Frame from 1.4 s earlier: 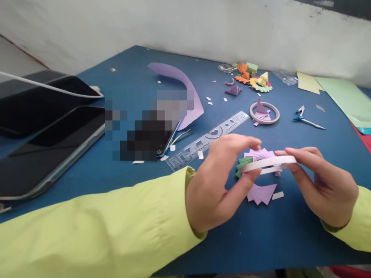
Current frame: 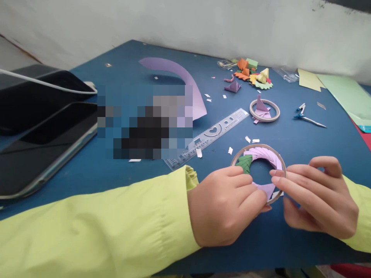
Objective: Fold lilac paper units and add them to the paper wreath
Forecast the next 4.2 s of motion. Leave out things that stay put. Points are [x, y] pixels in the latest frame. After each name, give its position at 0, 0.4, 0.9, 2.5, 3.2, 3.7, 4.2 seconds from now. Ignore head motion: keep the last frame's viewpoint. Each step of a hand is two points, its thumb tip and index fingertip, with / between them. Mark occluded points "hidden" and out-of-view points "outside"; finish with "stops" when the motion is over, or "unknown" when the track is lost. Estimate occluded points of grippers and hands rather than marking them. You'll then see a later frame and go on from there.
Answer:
thin tape roll: [259, 175] [258, 173] [257, 174] hidden [247, 184] [213, 103] [220, 113]
lilac and green paper wreath: [259, 170] [259, 170] [259, 170] [259, 170] [259, 170] [259, 170] [250, 129]
left hand: [271, 204]/[254, 207] [270, 202]/[252, 205] [268, 204]/[253, 206] [264, 191]/[245, 218] [264, 199]/[264, 214] [225, 112]/[218, 132] [238, 135]/[239, 142]
right hand: [282, 193]/[273, 184] [280, 192]/[275, 185] [277, 194]/[272, 187] [308, 228]/[284, 198] [286, 200]/[275, 204] unknown

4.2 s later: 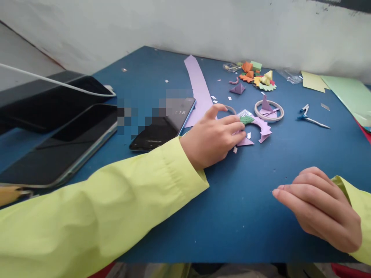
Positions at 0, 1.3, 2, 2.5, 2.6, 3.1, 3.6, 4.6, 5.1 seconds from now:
thin tape roll: [225, 114] [214, 126] stops
lilac and green paper wreath: [253, 130] [254, 172] stops
small piece of white-backed tape: [275, 192] [263, 168] [260, 170] [263, 172] [262, 172] [262, 171] [257, 172] [261, 176] [261, 171]
left hand: [241, 135]/[242, 142] [261, 178]/[273, 188] [257, 174]/[266, 200] [263, 179]/[272, 205] [263, 180]/[272, 207] [261, 176]/[259, 204] [256, 174]/[259, 204] [257, 170]/[258, 197] [252, 170]/[254, 191]
right hand: [295, 205]/[274, 200] [284, 210]/[262, 173] [287, 202]/[261, 176] [291, 199]/[260, 175] [293, 198]/[260, 177] [285, 209]/[260, 175] [279, 214]/[255, 171] [283, 200]/[259, 173] [293, 192]/[271, 159]

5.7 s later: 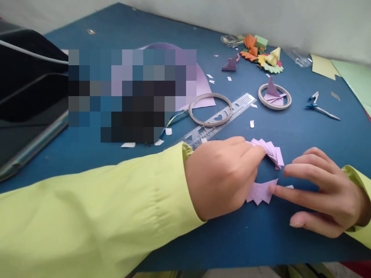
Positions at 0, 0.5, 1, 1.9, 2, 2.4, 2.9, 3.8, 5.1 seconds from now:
lilac and green paper wreath: [262, 168] [260, 169] [260, 167] [263, 167] [262, 168] [262, 167] [262, 168] [261, 167] [262, 179]
folded lilac paper unit: [272, 89] [272, 89] [272, 89] [272, 89] [272, 89] [272, 89] [272, 89] [272, 89] [275, 145]
left hand: [252, 160]/[256, 163] [257, 169]/[250, 179] [260, 199]/[255, 203] [255, 203]/[243, 214] [255, 203]/[243, 213] [254, 204]/[243, 213] [255, 204]/[248, 210] [255, 197]/[259, 205] [265, 151]/[270, 173]
right hand: [293, 227]/[273, 193] [285, 215]/[267, 194] [284, 206]/[266, 194] [302, 195]/[268, 199] [300, 189]/[268, 197] [300, 182]/[268, 196] [300, 181]/[269, 195] [302, 167]/[302, 178] [288, 167]/[274, 165]

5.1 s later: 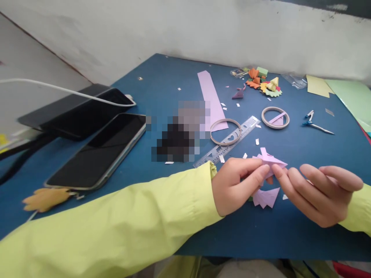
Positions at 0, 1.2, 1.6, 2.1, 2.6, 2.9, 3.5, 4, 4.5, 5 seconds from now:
lilac and green paper wreath: [265, 185] [265, 172] [258, 166] [259, 161] [262, 162] [262, 164] [263, 165] [262, 163] [263, 167] [264, 168]
folded lilac paper unit: [271, 161] [294, 185] [301, 171] [296, 167] [298, 172] [304, 174] [303, 173] [297, 168] [295, 172] [294, 172]
left hand: [266, 165]/[271, 181] [270, 204]/[261, 189] [275, 192]/[256, 188] [275, 188]/[253, 186] [283, 202]/[254, 189] [279, 199]/[253, 190] [275, 199]/[253, 190] [282, 202]/[255, 190] [277, 198]/[257, 194] [279, 201]/[259, 194]
right hand: [285, 176]/[274, 175] [282, 192]/[286, 189] [287, 180]/[293, 187] [282, 177]/[287, 180] [283, 182]/[289, 185] [301, 172]/[303, 174] [300, 172]/[300, 178] [281, 183]/[287, 184] [281, 187]/[287, 191] [280, 183]/[287, 191]

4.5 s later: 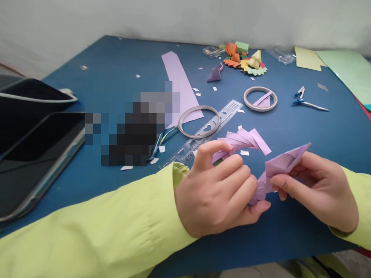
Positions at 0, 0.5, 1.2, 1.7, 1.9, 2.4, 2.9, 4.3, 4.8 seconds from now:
lilac and green paper wreath: [248, 159] [248, 160] [249, 160] [248, 163] [247, 158] [252, 163] [252, 161] [257, 157] [259, 160]
folded lilac paper unit: [285, 162] [284, 162] [284, 166] [277, 166] [277, 159] [280, 167] [284, 166] [284, 168] [283, 171]
left hand: [267, 195]/[243, 192] [269, 198]/[246, 192] [268, 199]/[244, 193] [269, 198]/[246, 193] [267, 195]/[246, 189] [265, 195]/[259, 182] [263, 190]/[257, 181] [261, 191]/[262, 186] [263, 190]/[267, 186]
right hand: [269, 181]/[278, 185] [268, 177]/[279, 184] [264, 185]/[265, 182] [262, 184]/[279, 191] [263, 183]/[280, 184] [271, 174]/[293, 184] [271, 177]/[290, 189] [275, 175]/[294, 184] [276, 176]/[296, 186]

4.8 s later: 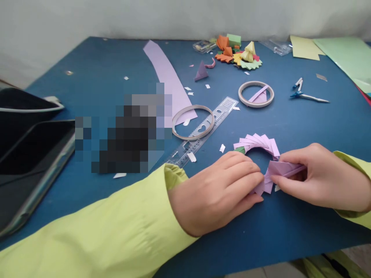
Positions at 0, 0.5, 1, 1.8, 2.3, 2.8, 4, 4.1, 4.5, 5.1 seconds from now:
lilac and green paper wreath: [256, 160] [256, 159] [256, 163] [258, 156] [255, 152] [258, 156] [258, 155] stops
folded lilac paper unit: [283, 169] [276, 171] [285, 180] [290, 168] [295, 168] [293, 175] [289, 164] [289, 165] [287, 163] [285, 165]
left hand: [262, 191]/[266, 186] [258, 191]/[262, 189] [260, 189]/[251, 198] [259, 183]/[255, 189] [262, 186]/[257, 184] [241, 192]/[265, 196] [239, 188]/[267, 194] [241, 187]/[267, 194] [251, 187]/[270, 193] [257, 197]/[272, 197]
right hand: [276, 175]/[297, 184] [287, 179]/[265, 178] [290, 192]/[269, 184] [295, 171]/[269, 143] [279, 176]/[296, 190] [277, 181]/[293, 199] [280, 169]/[288, 181] [279, 168]/[288, 181] [277, 169]/[298, 189] [277, 168]/[291, 192]

